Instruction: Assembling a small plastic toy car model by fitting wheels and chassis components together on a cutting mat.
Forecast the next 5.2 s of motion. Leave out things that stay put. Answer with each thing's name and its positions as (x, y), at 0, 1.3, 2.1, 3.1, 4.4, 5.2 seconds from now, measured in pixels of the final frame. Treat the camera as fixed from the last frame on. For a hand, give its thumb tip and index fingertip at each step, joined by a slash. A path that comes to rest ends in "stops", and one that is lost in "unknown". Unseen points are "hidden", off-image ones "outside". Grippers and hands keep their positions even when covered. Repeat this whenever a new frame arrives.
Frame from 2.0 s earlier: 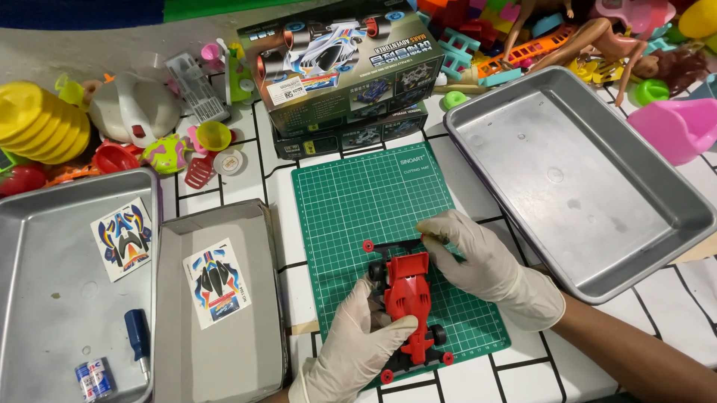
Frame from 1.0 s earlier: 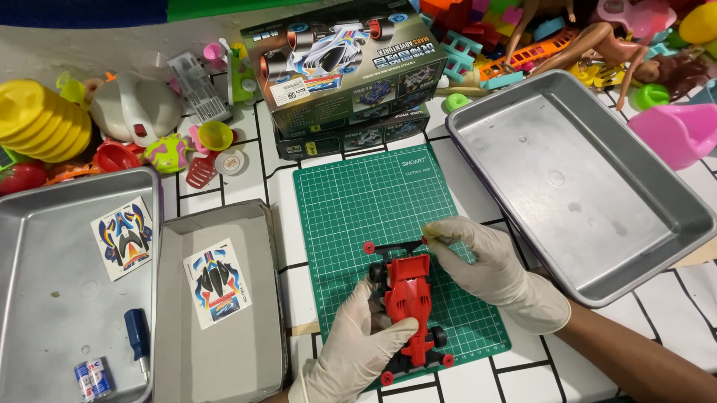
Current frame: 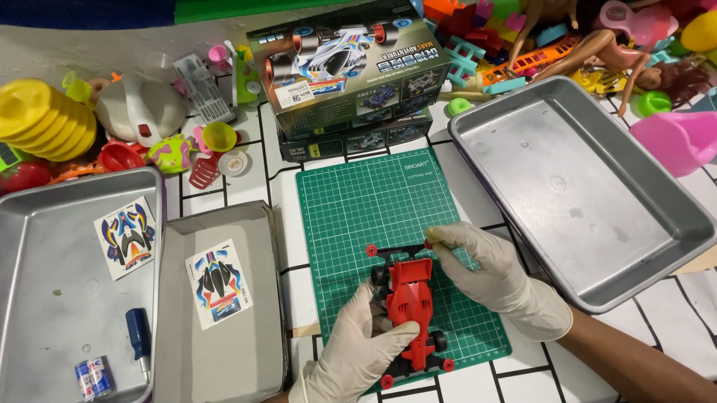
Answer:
red toy race car: (410, 307) (403, 301) (370, 281) (368, 287) stops
left hand: (417, 320)/(401, 276) (409, 317)/(393, 273) (381, 302)/(353, 260) (379, 303)/(345, 266) stops
right hand: (436, 246)/(432, 232) (505, 153)/(497, 144) (474, 187)/(467, 184) (440, 288)/(436, 288) (443, 294)/(442, 298) (440, 297)/(436, 297)

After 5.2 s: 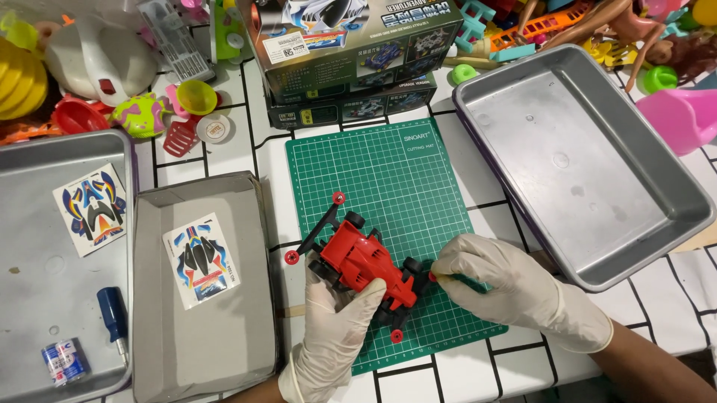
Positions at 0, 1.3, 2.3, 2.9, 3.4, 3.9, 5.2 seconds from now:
right hand: (442, 276)/(438, 276) (460, 268)/(448, 261) (449, 268)/(449, 264) (439, 277)/(441, 277) (444, 277)/(445, 278) (440, 279)/(442, 275) (445, 274)/(440, 279)

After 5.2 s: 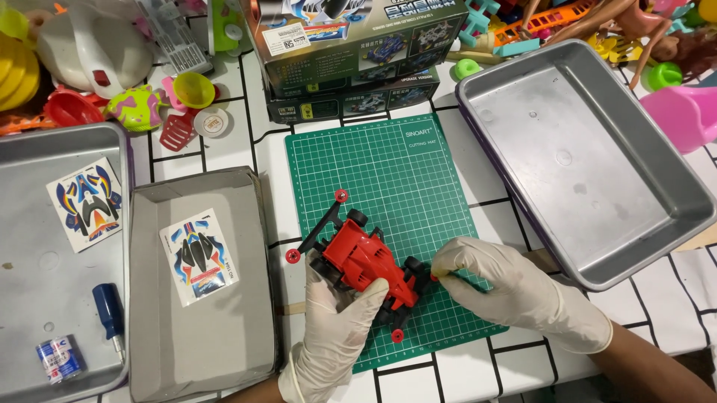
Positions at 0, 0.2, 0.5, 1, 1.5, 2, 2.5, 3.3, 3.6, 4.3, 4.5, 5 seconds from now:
left hand: (383, 283)/(350, 241) (383, 284)/(350, 241) (370, 280)/(342, 242) (354, 274)/(346, 243) (384, 283)/(350, 240) (382, 286)/(339, 241) (384, 285)/(343, 244) (382, 289)/(332, 242) (383, 286)/(339, 244) (383, 288)/(337, 243) (382, 290)/(329, 242) (384, 288)/(342, 245)

